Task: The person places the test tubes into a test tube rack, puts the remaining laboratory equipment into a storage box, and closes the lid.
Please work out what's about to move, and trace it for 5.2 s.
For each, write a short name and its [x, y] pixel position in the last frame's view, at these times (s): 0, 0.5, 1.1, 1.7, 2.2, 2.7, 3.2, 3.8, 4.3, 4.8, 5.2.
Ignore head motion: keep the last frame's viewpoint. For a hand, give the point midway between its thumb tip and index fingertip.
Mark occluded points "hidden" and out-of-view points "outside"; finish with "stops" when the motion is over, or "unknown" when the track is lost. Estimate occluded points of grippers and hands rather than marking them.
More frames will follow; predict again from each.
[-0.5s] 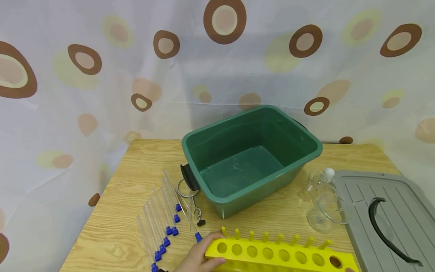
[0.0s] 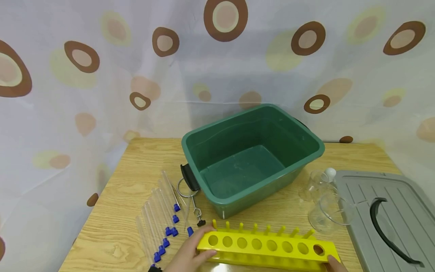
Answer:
clear test tube with blue cap: [145, 243] [145, 243] [145, 243] [143, 234] [136, 226] [134, 212] [139, 205] [158, 199] [188, 215] [202, 222] [207, 225]
left hand: [223, 234] [222, 232] [166, 260] [159, 254] [142, 244] [134, 218] [139, 201] [159, 185] [192, 196] [209, 205] [216, 209]

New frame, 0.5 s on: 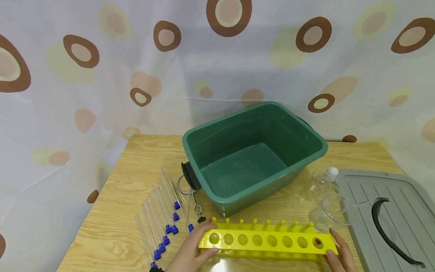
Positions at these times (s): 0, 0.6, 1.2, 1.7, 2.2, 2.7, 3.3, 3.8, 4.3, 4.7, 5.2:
clear test tube with blue cap: [144, 240] [144, 240] [143, 232] [135, 225] [134, 210] [139, 203] [159, 198] [192, 214] [206, 222] [210, 225] [212, 229]
left hand: [223, 231] [166, 258] [159, 252] [142, 242] [134, 216] [139, 199] [160, 184] [194, 196] [211, 205] [218, 208] [220, 213]

